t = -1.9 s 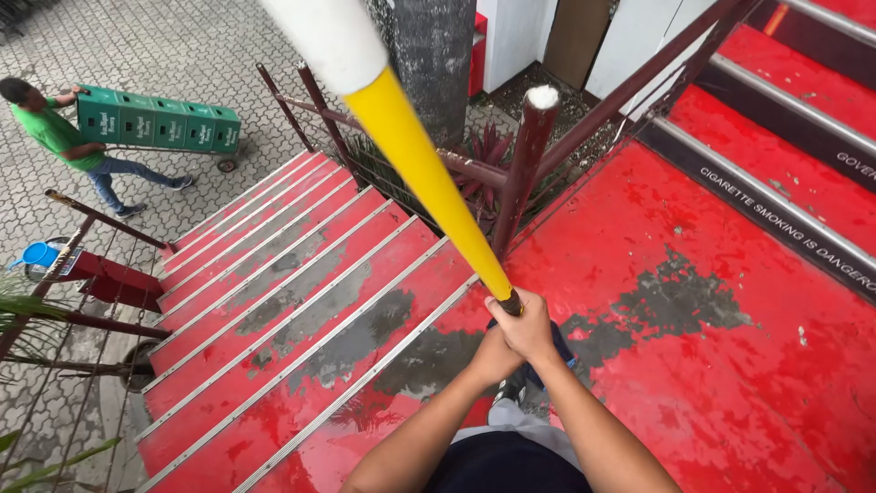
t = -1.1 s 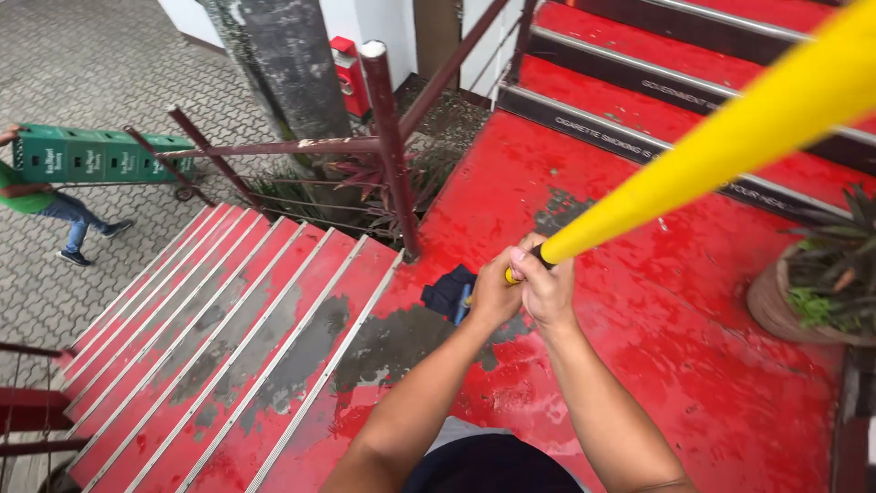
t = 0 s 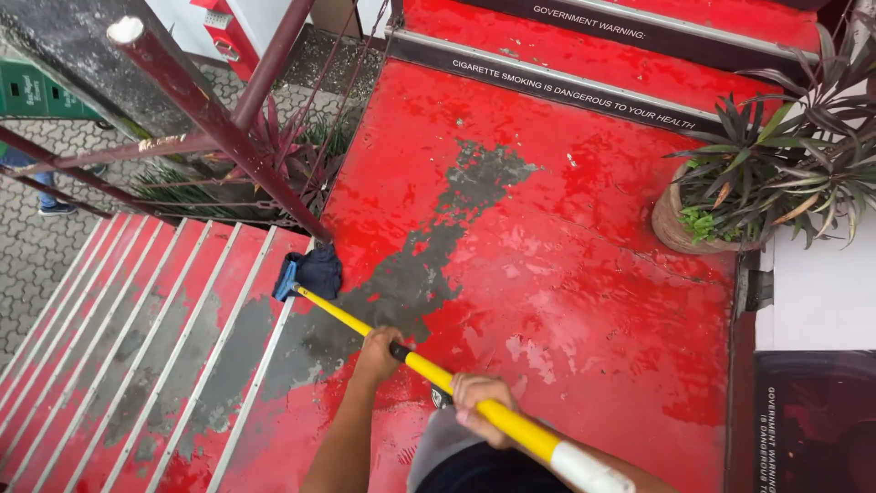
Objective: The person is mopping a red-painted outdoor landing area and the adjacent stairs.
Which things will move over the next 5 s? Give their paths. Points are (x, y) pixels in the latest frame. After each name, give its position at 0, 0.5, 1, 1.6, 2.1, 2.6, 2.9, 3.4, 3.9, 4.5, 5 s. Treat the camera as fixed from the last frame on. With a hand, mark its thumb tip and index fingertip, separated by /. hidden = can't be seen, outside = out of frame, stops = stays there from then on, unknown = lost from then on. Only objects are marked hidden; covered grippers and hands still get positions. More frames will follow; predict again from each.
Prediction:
yellow-handled mop with dark blue cloth head: (407, 356) (458, 364) (642, 432) (774, 456) (735, 403) (795, 405) outside outside outside (849, 229) (624, 300)
left hand: (416, 344)/(402, 340) (442, 343)/(427, 340) (571, 397)/(562, 395) (691, 425)/(684, 421) (659, 382)/(659, 378) (712, 393)/(706, 375) (825, 422)/(810, 421) outside (831, 422)/(812, 412) (781, 319)/(768, 303) (677, 323)/(668, 293)
right hand: (468, 413)/(482, 417) (573, 440)/(579, 439) outside outside outside outside outside outside outside outside (679, 366)/(681, 329)

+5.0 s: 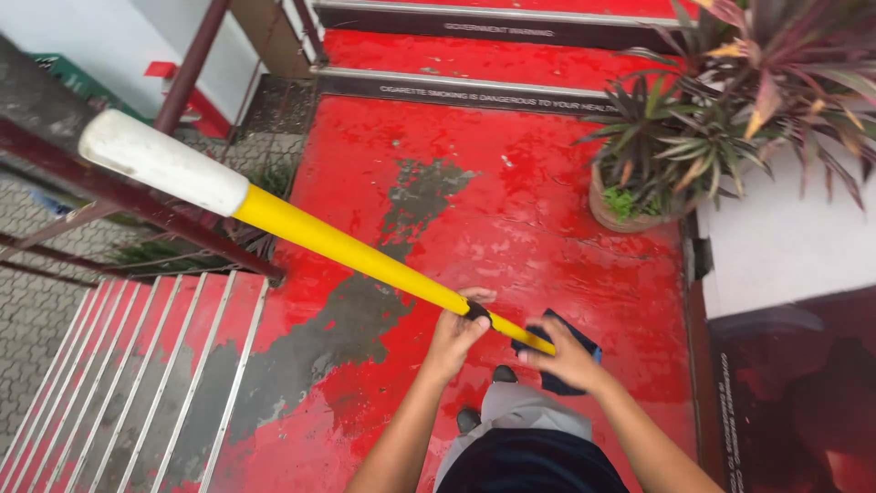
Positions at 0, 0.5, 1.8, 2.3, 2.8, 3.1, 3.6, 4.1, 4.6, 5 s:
yellow-handled mop with dark blue cloth head: (458, 304) (425, 304) (410, 351) (459, 348) (330, 353) (210, 351) (290, 352) (457, 387) (332, 379) (189, 393)
left hand: (487, 321)/(486, 293) (453, 292)/(448, 309) (354, 337)/(359, 351) (421, 336)/(427, 324) (249, 330)/(252, 352) (42, 344)/(95, 356) (196, 329)/(208, 348) (422, 368)/(413, 383) (263, 361)/(258, 383) (46, 384)/(56, 404)
right hand: (521, 358)/(527, 322) (498, 345)/(502, 340) (463, 365)/(469, 351) (481, 367)/(490, 352) (370, 363)/(375, 353) (263, 365)/(277, 356) (329, 361)/(341, 358) (483, 398)/(491, 394) (372, 383)/(383, 380) (247, 392)/(261, 390)

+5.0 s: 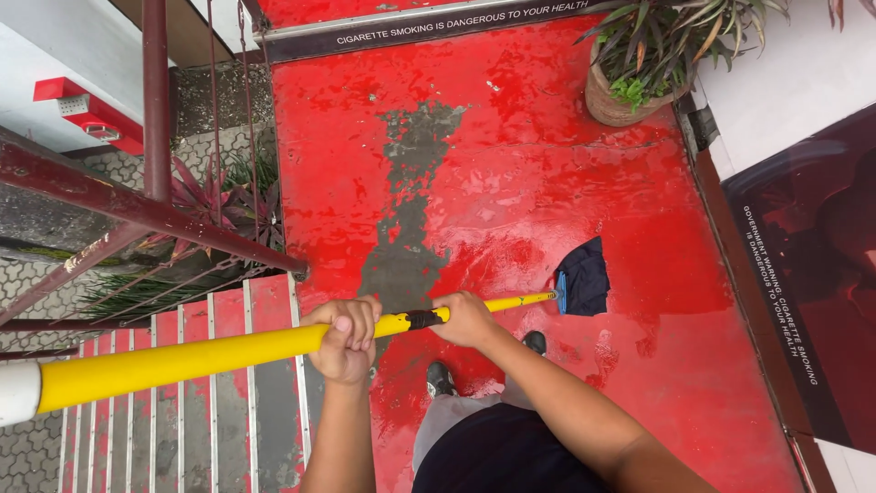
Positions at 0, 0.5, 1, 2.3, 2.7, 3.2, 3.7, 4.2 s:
yellow-handled mop with dark blue cloth head: (411, 320) (527, 290) (481, 253) outside outside outside outside outside
left hand: (343, 316)/(342, 341) (495, 271)/(492, 293) (539, 289)/(492, 252) (220, 414)/(194, 426) (282, 451)/(292, 449) outside outside outside
right hand: (430, 321)/(439, 317) (540, 296)/(545, 293) (508, 272)/(517, 272) outside/(135, 466) outside outside outside outside

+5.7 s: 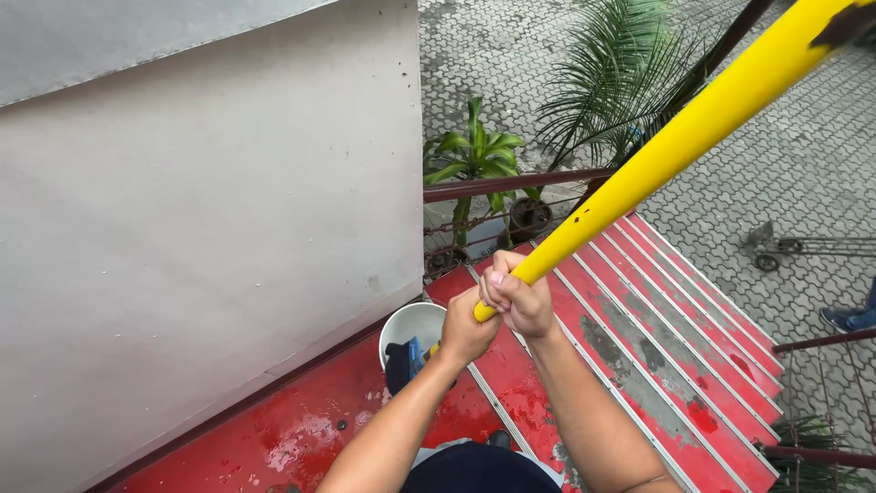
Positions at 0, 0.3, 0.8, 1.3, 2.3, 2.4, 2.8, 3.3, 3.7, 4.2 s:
yellow-handled mop with dark blue cloth head: (582, 226) (557, 198) (514, 224) (504, 275) (470, 293) (464, 281) (435, 274) (491, 162) (514, 172) (623, 166)
left hand: (501, 307)/(501, 299) (492, 255)/(488, 254) (452, 318)/(447, 297) (443, 333)/(445, 315) (419, 342)/(421, 333) (413, 337)/(413, 326) (395, 307)/(394, 307) (454, 282)/(442, 285) (490, 219)/(490, 211) (553, 228)/(539, 235)
right hand: (496, 274)/(508, 288) (476, 230)/(492, 242) (442, 276)/(450, 285) (434, 311)/(443, 309) (407, 329)/(414, 333) (401, 320)/(409, 323) (377, 303)/(388, 309) (426, 180)/(433, 193) (456, 187)/(469, 211) (621, 129)/(612, 132)

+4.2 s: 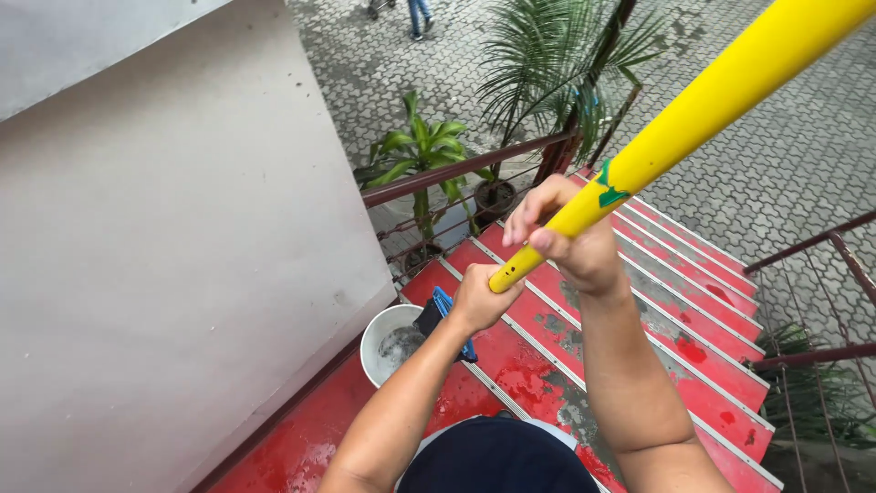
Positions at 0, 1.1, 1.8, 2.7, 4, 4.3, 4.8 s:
yellow-handled mop with dark blue cloth head: (575, 219) outside outside outside outside outside outside
left hand: (523, 277)/(511, 286) outside outside outside outside outside outside
right hand: (555, 217)/(548, 212) outside outside outside unknown

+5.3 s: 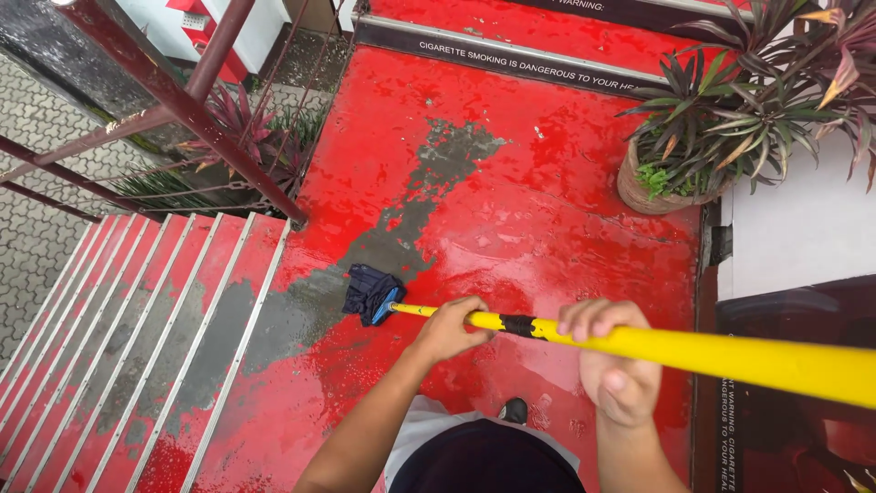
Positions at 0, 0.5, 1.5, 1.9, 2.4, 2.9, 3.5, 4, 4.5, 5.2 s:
yellow-handled mop with dark blue cloth head: (517, 325) (609, 372) (612, 361) (699, 404) (664, 392) (675, 403) (509, 343) (590, 351) (875, 423) (501, 302)
left hand: (491, 336)/(485, 314) (586, 367)/(561, 364) (579, 356)/(569, 352) (647, 375)/(631, 381) (645, 380)/(632, 383) (633, 384)/(619, 389) (477, 335)/(469, 327) (551, 329)/(538, 332) (849, 422)/(826, 396) (507, 355)/(475, 294)
right hand: (603, 368)/(593, 330) (784, 445)/(768, 441) (776, 435)/(775, 416) outside (765, 441)/(764, 433) outside (605, 392)/(609, 391) (736, 392)/(727, 396) outside (464, 317)/(472, 320)

